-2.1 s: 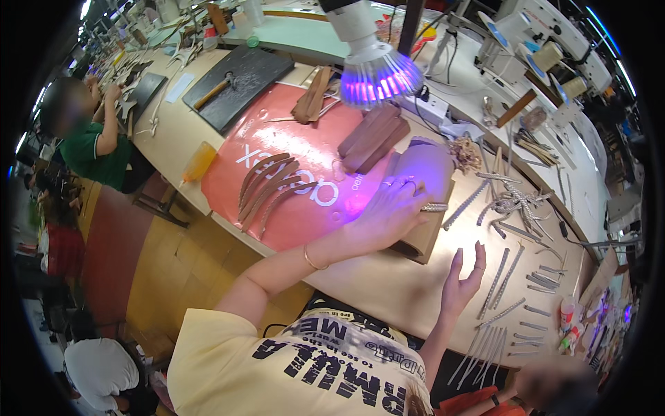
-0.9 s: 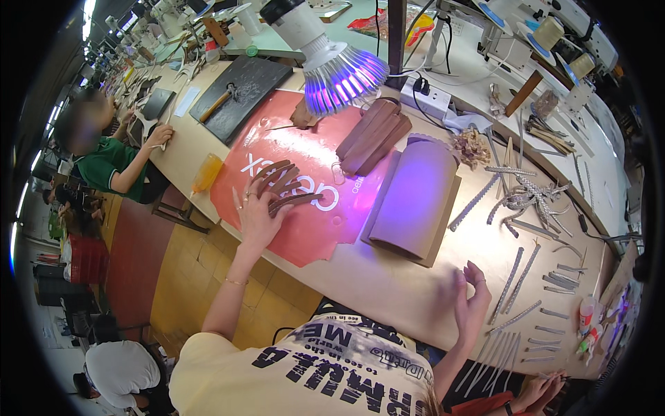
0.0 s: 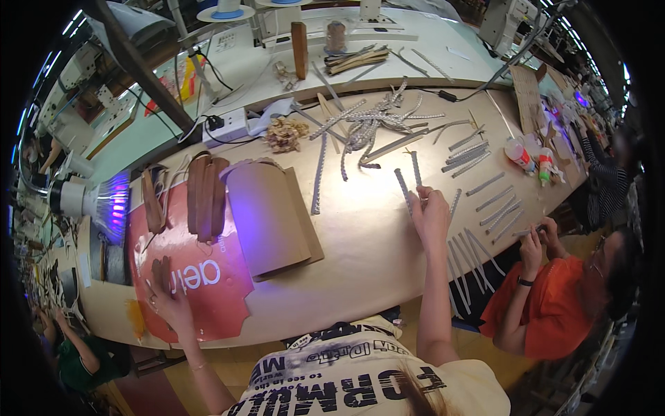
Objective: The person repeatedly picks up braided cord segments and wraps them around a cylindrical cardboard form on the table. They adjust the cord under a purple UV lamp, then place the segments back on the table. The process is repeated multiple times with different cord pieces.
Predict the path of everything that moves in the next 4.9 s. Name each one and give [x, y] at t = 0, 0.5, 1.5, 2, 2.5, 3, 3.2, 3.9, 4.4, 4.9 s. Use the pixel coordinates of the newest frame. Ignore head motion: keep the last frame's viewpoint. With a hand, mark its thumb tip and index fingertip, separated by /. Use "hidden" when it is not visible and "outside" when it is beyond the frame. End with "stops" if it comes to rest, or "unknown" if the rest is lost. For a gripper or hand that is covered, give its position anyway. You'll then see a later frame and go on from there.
silver braided cord strip: [419, 184] [419, 178] [336, 208] [326, 230] [327, 237] [331, 224] [332, 222] [324, 240] [328, 245] [348, 259]
left hand: [176, 280]/[153, 270] [226, 246]/[204, 226] [332, 235]/[335, 214] [317, 252]/[332, 238] [320, 266]/[336, 251] [313, 258]/[331, 240] [319, 268]/[332, 245] [323, 258]/[329, 234] [332, 268]/[342, 257] [347, 262]/[361, 259]
right hand: [413, 195]/[419, 192] [414, 176]/[428, 158] [342, 184]/[342, 154] [334, 197]/[330, 172] [334, 183]/[325, 183] [345, 167]/[339, 173] [345, 165]/[338, 164] [323, 190]/[318, 192] [324, 204]/[317, 210] [344, 227]/[331, 228]

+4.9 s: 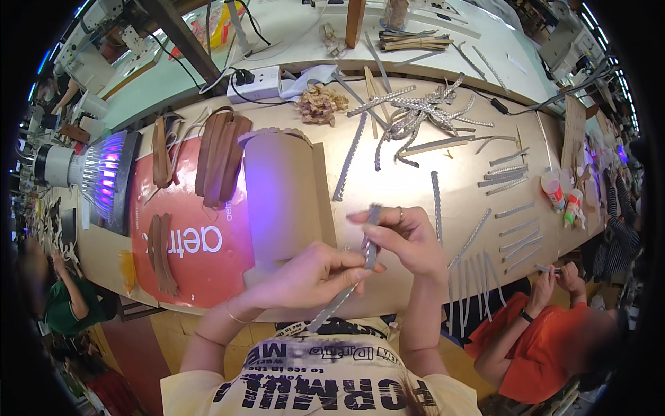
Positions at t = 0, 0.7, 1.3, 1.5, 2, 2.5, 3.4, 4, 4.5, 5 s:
silver braided cord strip: [366, 268] [462, 238] [423, 274] [448, 284] [466, 304] [410, 267] [297, 168] [223, 158] [251, 155] [392, 213]
left hand: [364, 269]/[378, 267] [427, 151]/[423, 147] [445, 241]/[445, 238] [447, 257]/[449, 253] [423, 254]/[427, 245] [350, 187]/[356, 179] [179, 168]/[190, 161] [224, 219]/[210, 180] [218, 202]/[218, 179] [255, 127]/[256, 117]
right hand: [370, 231]/[354, 226] [469, 230]/[463, 212] [430, 274]/[420, 267] [452, 285]/[443, 280] [481, 279]/[478, 278] [406, 230]/[405, 234] [304, 99]/[250, 112] [237, 88]/[192, 115] [257, 88]/[213, 122] [401, 162]/[381, 171]

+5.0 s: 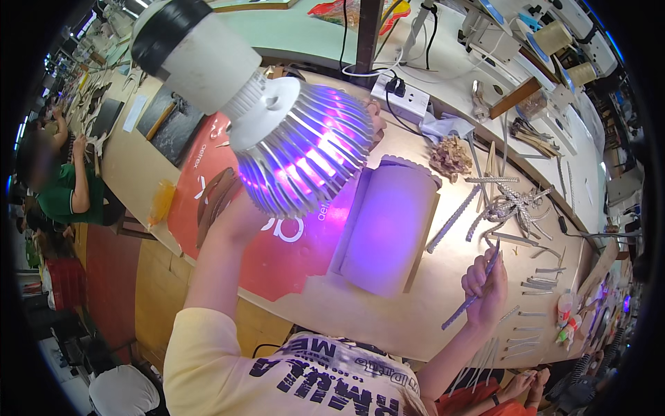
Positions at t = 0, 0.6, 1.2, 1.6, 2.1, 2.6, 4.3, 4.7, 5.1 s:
silver braided cord strip: [477, 289] [474, 299] [429, 301] [485, 245] [460, 239] [455, 218] [435, 210] [448, 220] [407, 227]
flat brown leather strip: hidden [343, 156] [421, 269] [444, 227] [425, 227] [421, 222] [395, 220] [395, 217] [381, 225]
left hand: [378, 137]/[382, 128] [360, 166]/[360, 163] [413, 235]/[412, 209] [389, 211]/[383, 191] [417, 224]/[409, 217] [411, 220]/[409, 214] [377, 212]/[376, 198] [379, 211]/[375, 191] [375, 218]/[372, 194]
right hand: [502, 254]/[486, 254] [491, 260]/[477, 261] [438, 301]/[428, 302] [482, 241]/[477, 242] [465, 239]/[460, 243] [455, 211]/[451, 216] [423, 213]/[428, 209] [445, 224]/[445, 215] [402, 226]/[402, 225]

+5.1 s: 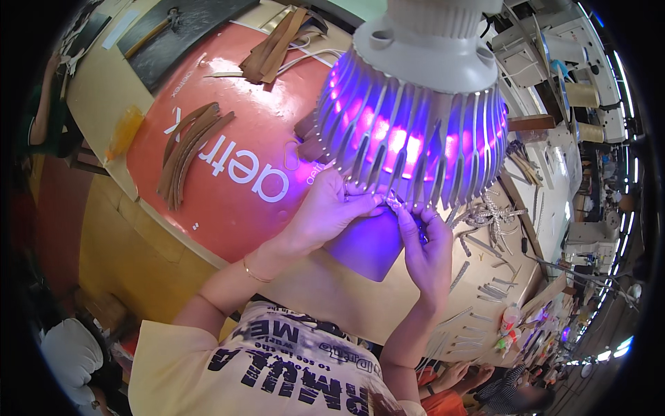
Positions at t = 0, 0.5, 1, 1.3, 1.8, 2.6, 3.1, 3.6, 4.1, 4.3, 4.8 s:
silver braided cord strip: [407, 214] [416, 226] [406, 218] [402, 217] [384, 201] [392, 207] [410, 222] [399, 211] [390, 207] [389, 207] [385, 203]
left hand: [378, 197]/[377, 170] [358, 201]/[356, 174] [354, 193]/[356, 169] [354, 188]/[354, 165] [352, 184]/[344, 172] [349, 190]/[344, 177] [354, 192]/[348, 178] [350, 191]/[345, 175] stops
right hand: [402, 212]/[400, 209] [400, 211]/[398, 209] [395, 210]/[396, 209] [392, 205]/[393, 208] [396, 209]/[411, 193] [392, 203]/[401, 204] [415, 197]/[408, 203] [396, 202]/[393, 205] stops

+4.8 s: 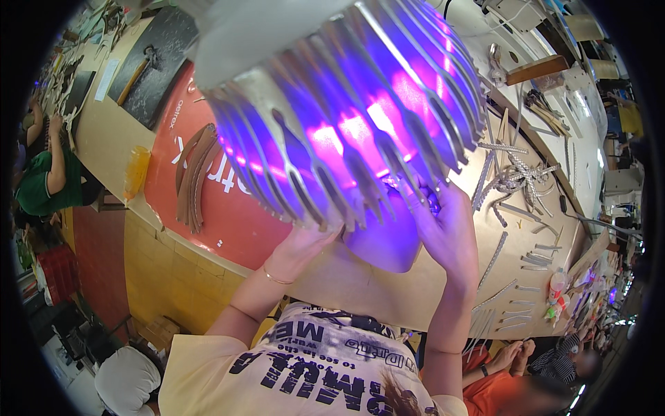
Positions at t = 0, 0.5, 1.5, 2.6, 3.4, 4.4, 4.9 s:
silver braided cord strip: [400, 186] [398, 184] [405, 186] [404, 185] [406, 187] [413, 191] [413, 193]
left hand: [362, 185]/[354, 163] [361, 185]/[353, 162] [361, 183]/[351, 160] [373, 188]/[377, 165] [379, 218]/[404, 195] stops
right hand: [407, 187]/[410, 191] [406, 187]/[409, 191] [416, 186]/[438, 166] [414, 185]/[438, 162] [416, 185]/[432, 165] [433, 200]/[454, 183] [433, 203]/[453, 188]

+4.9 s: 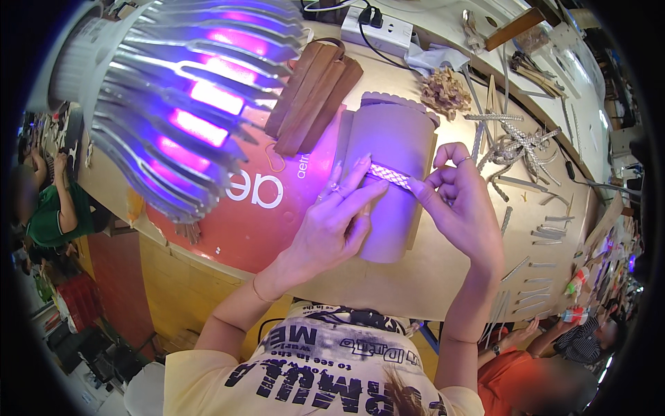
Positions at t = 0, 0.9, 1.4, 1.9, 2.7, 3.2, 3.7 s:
left hand: [363, 210]/[382, 184] [355, 205]/[367, 178] [378, 221]/[380, 185] [386, 225]/[384, 185] stops
right hand: [415, 185]/[435, 166] [404, 182]/[429, 169] [393, 173]/[409, 174] [405, 183]/[420, 170] [415, 184]/[431, 163] [415, 187]/[434, 170] [414, 188]/[432, 173]

